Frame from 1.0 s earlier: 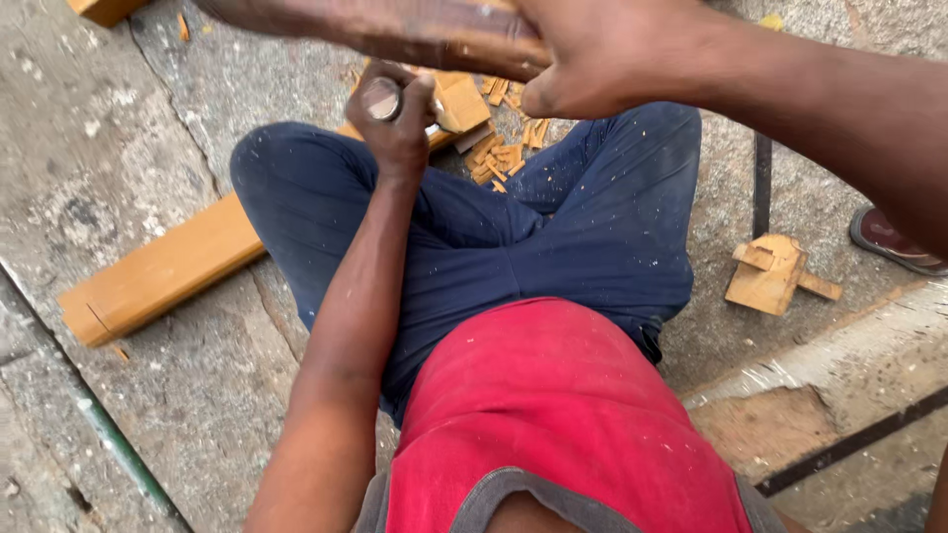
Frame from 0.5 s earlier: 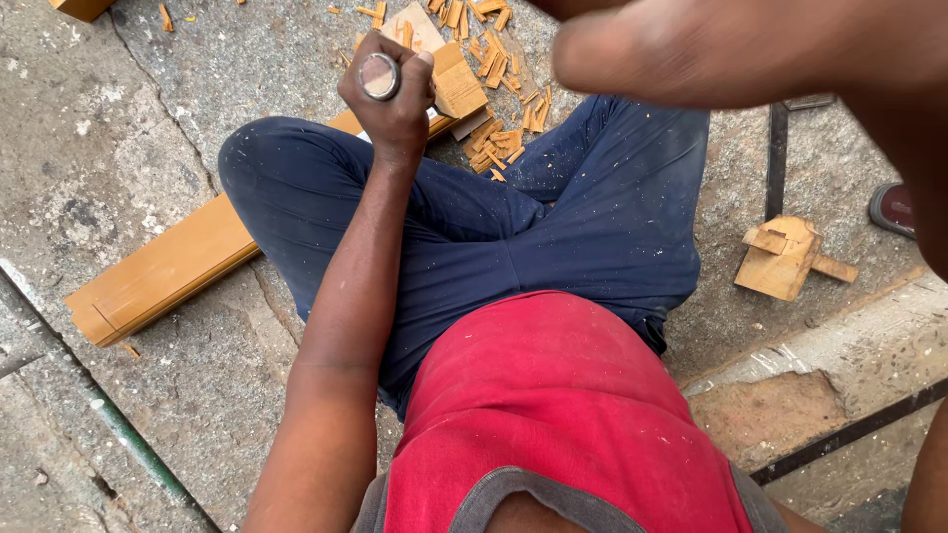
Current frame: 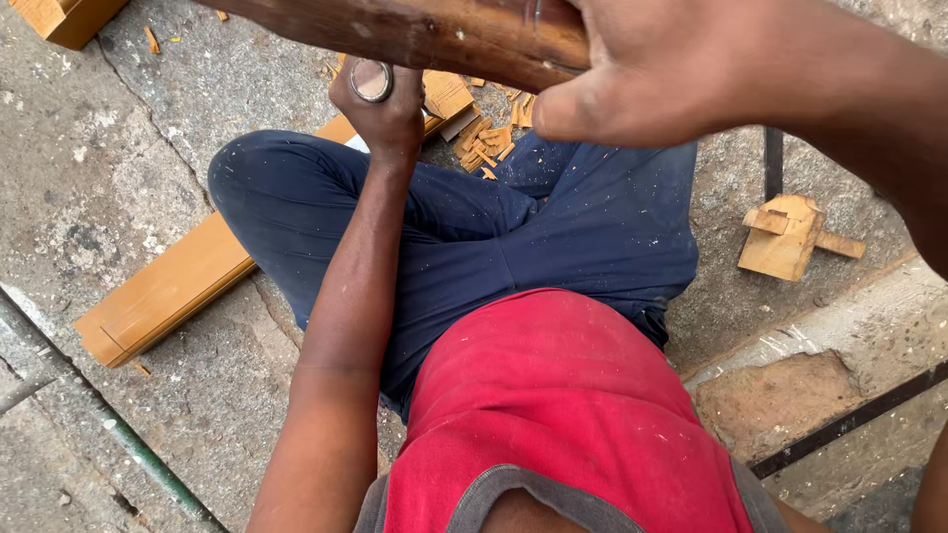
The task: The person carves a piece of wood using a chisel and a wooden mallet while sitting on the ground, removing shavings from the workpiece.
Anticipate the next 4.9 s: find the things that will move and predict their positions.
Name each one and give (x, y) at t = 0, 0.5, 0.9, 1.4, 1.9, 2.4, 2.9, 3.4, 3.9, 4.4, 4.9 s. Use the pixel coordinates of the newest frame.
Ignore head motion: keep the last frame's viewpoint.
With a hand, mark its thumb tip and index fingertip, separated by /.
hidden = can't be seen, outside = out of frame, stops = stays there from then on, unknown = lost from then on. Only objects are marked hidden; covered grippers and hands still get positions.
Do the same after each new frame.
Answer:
wooden club mallet: (407, 27) (469, 42) (369, 34) (333, 16) (455, 15) (323, 16) (406, 38) (457, 65) (766, 161) (724, 174) (741, 162)
chisel with metal-ringed handle: (375, 83) (367, 85) (373, 89) (366, 87) (363, 76) (367, 79) (372, 83) (377, 86) (383, 19) (403, 14) (419, 8)
left hand: (408, 55)/(409, 72) (401, 53)/(398, 69) (404, 51)/(405, 65) (398, 61)/(395, 59) (389, 54)/(393, 67) (400, 81)/(377, 65) (391, 64)/(365, 60) (409, 56)/(405, 56) outside outside (460, 3)/(436, 9)
right hand: (557, 120)/(571, 45) (575, 123)/(575, 58) (557, 128)/(558, 48) (547, 136)/(544, 48) (592, 127)/(580, 29) (570, 148)/(561, 66) (577, 151)/(571, 81) (577, 168)/(573, 112) (745, 235)/(772, 214) (697, 249)/(715, 244) (726, 199)/(729, 208)

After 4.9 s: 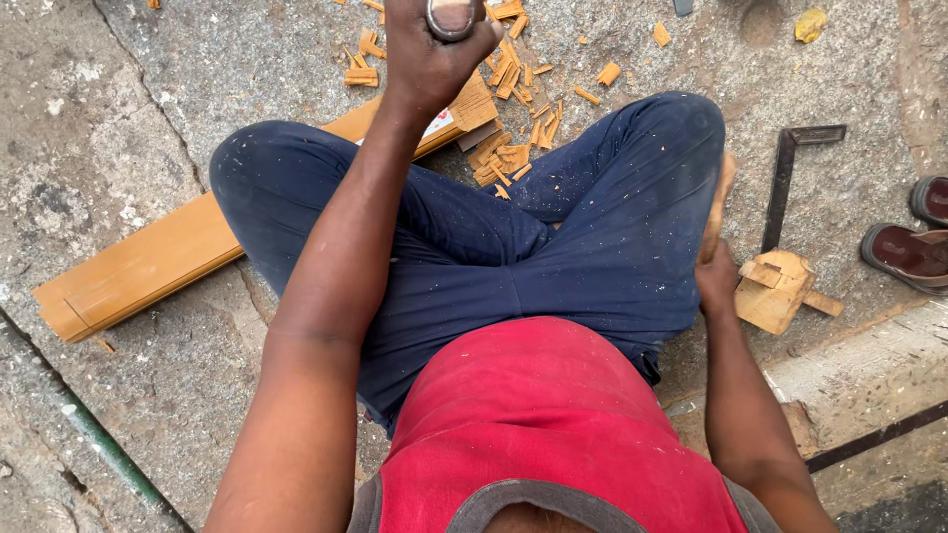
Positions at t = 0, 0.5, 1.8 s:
wooden club mallet: (717, 212) (853, 133) (713, 226)
chisel with metal-ringed handle: (452, 21) (444, 28) (427, 90)
left hand: (493, 24)/(468, 26) (490, 24)/(467, 36) (484, 66)/(465, 73)
right hand: (700, 243)/(701, 252) (805, 174)/(831, 124) (701, 236)/(725, 237)

